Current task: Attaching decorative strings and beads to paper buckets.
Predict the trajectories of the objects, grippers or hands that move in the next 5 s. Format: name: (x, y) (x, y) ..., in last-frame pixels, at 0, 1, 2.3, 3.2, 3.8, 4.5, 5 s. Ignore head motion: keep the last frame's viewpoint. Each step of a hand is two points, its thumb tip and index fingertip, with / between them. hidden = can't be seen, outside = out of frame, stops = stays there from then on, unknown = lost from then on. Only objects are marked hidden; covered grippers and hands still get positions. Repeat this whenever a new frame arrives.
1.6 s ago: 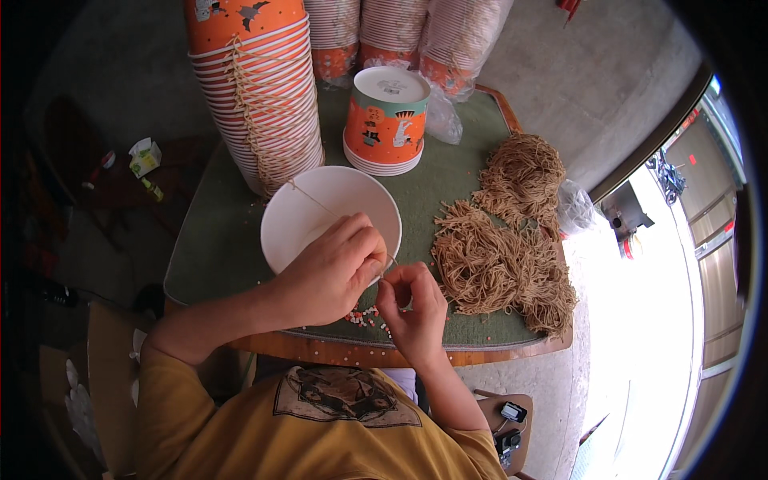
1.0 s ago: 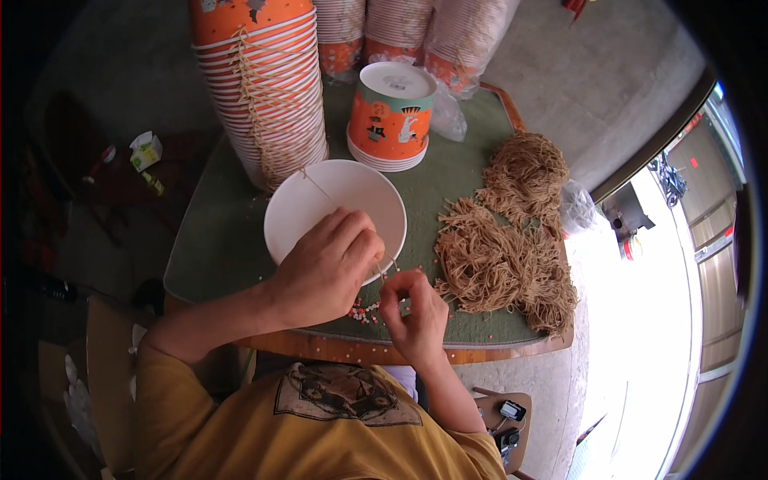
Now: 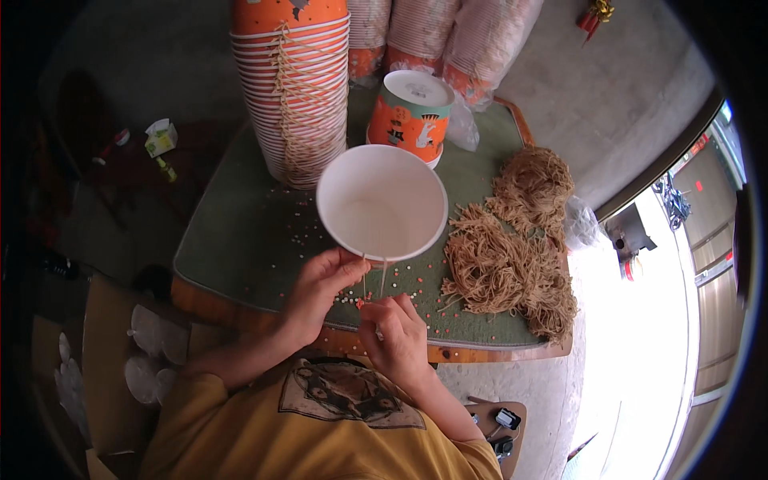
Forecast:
orange paper bucket: (382, 204) (382, 204) outside outside stops
orange paper bucket: (410, 115) (410, 115) (410, 115) (408, 114) (443, 91) (484, 96) (393, 170)
short stack of orange buckets: (426, 157) (426, 157) (426, 157) (426, 157) (419, 133) (428, 113) (428, 113)
piece of twine: (383, 278) (433, 236) outside (286, 35) (286, 35) hidden hidden
left hand: (363, 263)/(369, 262) (318, 232)/(320, 209) outside (319, 160)/(322, 142) (390, 164)/(386, 155) (445, 124)/(441, 101) (418, 201)/(418, 182)
right hand: (366, 321)/(366, 311) (427, 246)/(433, 229) outside (420, 104)/(429, 98) (471, 68)/(475, 64) (544, 130)/(550, 130) (473, 260)/(478, 260)

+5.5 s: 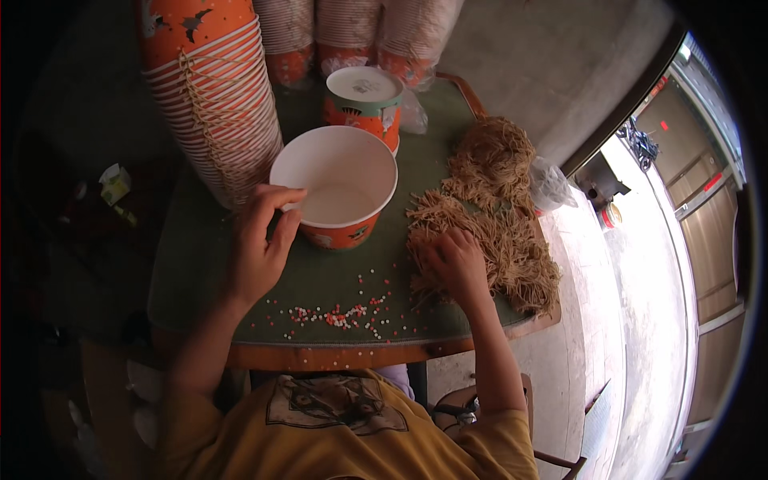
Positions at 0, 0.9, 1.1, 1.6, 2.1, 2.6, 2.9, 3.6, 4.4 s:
orange paper bucket: (335, 186) (334, 188) (334, 188) (331, 187) (324, 196) (330, 196) (333, 195) (320, 196) (304, 204)
piece of twine: hidden (433, 253) (363, 287) (370, 282) (372, 266) (376, 263) (373, 253) (362, 229) (353, 241)
left hand: (295, 210)/(300, 193) (321, 272)/(330, 254) (332, 294)/(337, 273) (281, 215)/(283, 200) (331, 255)/(346, 231) (340, 253)/(357, 228) (350, 231)/(356, 228) (350, 220)/(344, 219) (350, 228)/(352, 229)
right hand: (434, 251)/(438, 249) (421, 248)/(421, 240) (346, 293)/(345, 283) (303, 275)/(308, 275) (354, 257)/(359, 253) (360, 253)/(362, 250) (362, 248)/(364, 247) (360, 232)/(364, 227) (369, 260)/(375, 266)

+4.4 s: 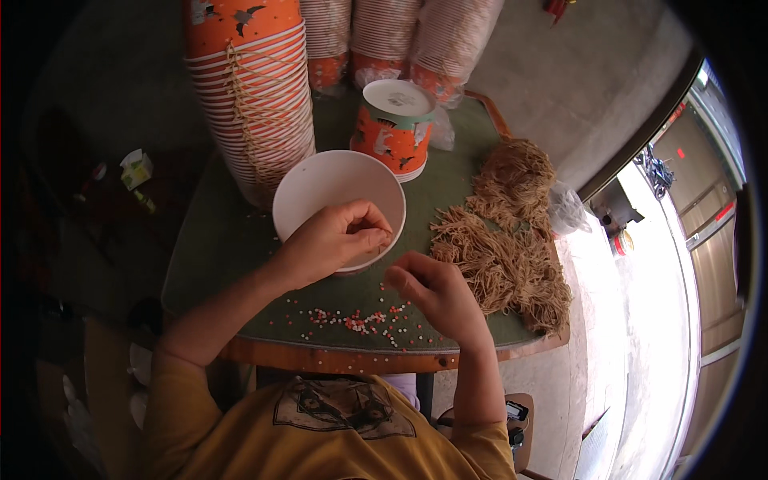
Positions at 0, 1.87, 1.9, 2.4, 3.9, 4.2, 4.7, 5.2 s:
left hand: (383, 236)/(384, 236) (392, 243)/(397, 232) (391, 242)/(396, 231) (382, 251)/(385, 245) (376, 251)/(388, 241) (379, 254)/(378, 247) (386, 251)/(385, 239) (378, 245)/(386, 234)
right hand: (397, 268)/(402, 275) (402, 253)/(408, 249) (401, 255)/(407, 251) (402, 254)/(407, 249) (397, 258)/(398, 257) stops

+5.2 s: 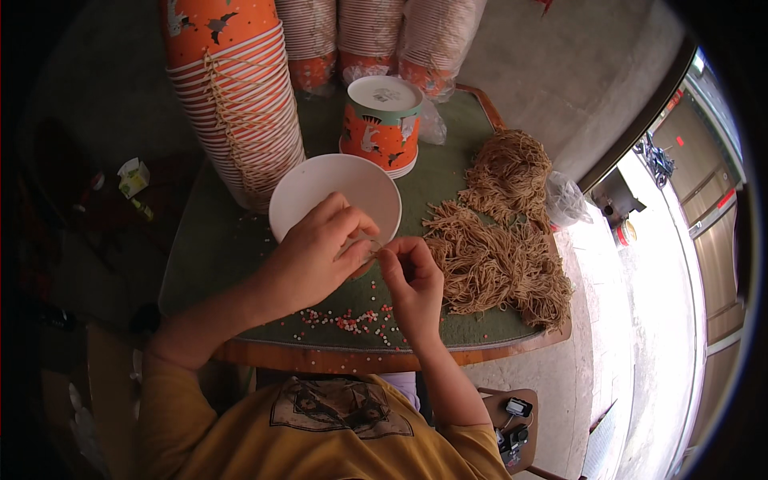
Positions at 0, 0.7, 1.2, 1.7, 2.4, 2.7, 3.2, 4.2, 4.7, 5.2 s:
left hand: (361, 242)/(369, 231) (357, 240)/(367, 233) (369, 254)/(372, 243) (366, 252)/(370, 240) (367, 251)/(365, 240) (371, 250)/(370, 236) (375, 248)/(374, 223) (378, 250)/(380, 224) (375, 249)/(390, 225) (360, 249)/(363, 239)
right hand: (381, 255)/(385, 255) (376, 257)/(381, 257) (379, 255)/(381, 253) (384, 252)/(386, 250) (375, 260)/(384, 255) (383, 257)/(391, 253) (395, 255)/(403, 250) (399, 259)/(395, 260) (393, 254)/(390, 262) (374, 269)/(373, 278)

